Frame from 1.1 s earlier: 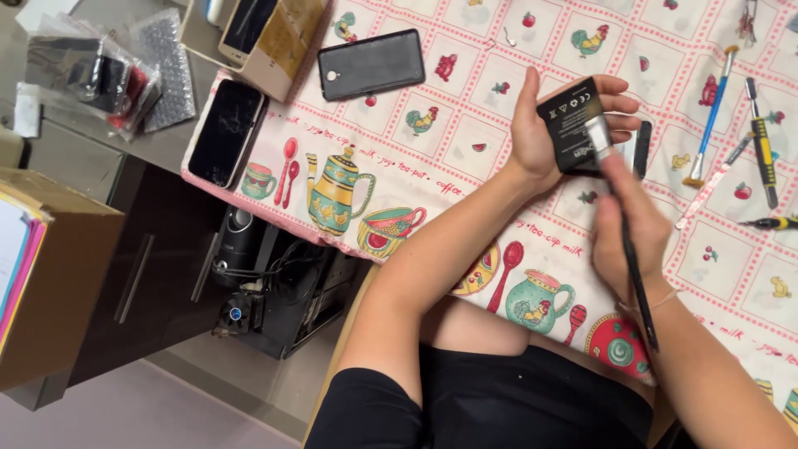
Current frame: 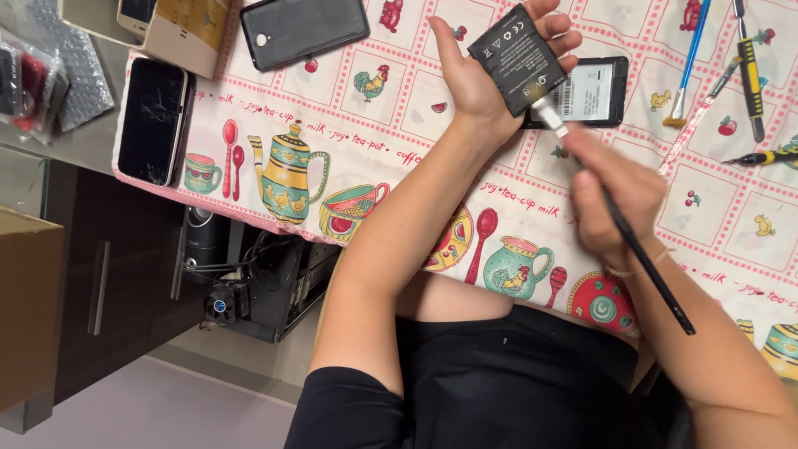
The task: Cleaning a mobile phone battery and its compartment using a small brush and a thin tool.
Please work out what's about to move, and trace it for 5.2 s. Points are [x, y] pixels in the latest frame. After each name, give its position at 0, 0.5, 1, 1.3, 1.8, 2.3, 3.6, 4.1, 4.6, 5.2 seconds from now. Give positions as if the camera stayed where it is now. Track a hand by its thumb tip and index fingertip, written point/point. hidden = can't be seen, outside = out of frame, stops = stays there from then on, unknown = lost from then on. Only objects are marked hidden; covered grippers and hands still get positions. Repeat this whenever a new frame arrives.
black phone battery: [517, 60] [512, 57] [543, 71] [552, 81] [556, 87] [558, 84] [554, 87] [546, 79] [529, 77] [537, 52]
black-handled flat brush: [614, 212] [599, 217] [620, 201] [607, 201] [611, 186] [617, 161] [591, 185] [580, 184] [609, 183] outside
left hand: [429, 15]/[551, 4] [452, 12]/[537, 16] [463, 16]/[597, 11] [478, 19]/[601, 27] [493, 21]/[602, 22] [490, 20]/[606, 26] [488, 17]/[618, 26] [480, 19]/[593, 43] [446, 15]/[569, 8] outside
right hand: [580, 174]/[568, 141] [574, 180]/[556, 152] [595, 163]/[581, 131] [590, 163]/[578, 124] [587, 148]/[584, 109] [594, 138]/[593, 98] [569, 158]/[563, 119] [568, 158]/[559, 118] [591, 149]/[586, 112] outside/[762, 67]

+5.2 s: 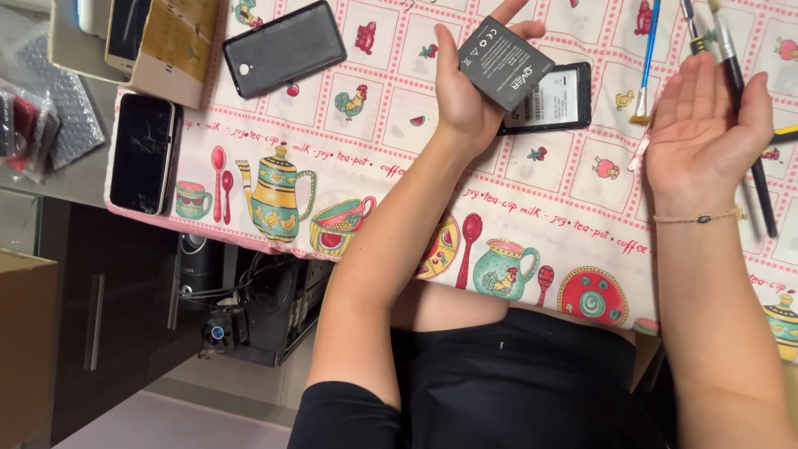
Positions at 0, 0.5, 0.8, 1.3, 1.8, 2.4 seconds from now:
black phone battery: [504, 64] [578, 95] [634, 88] [660, 125] [631, 182] [627, 176]
black phone with open battery compartment: [531, 100] [531, 100] [531, 100] [546, 95] [609, 48] [563, 67]
left hand: [439, 21]/[521, 0] [599, 107]/[590, 60] [589, 156]/[589, 54] [557, 143]/[582, 65] [592, 117]/[562, 23] [566, 108]/[562, 60]
right hand: [758, 77]/[714, 64] [618, 103]/[616, 101] [687, 83]/[690, 72] [679, 86]/[684, 78] [629, 95]/[632, 131] [678, 114]/[687, 94]

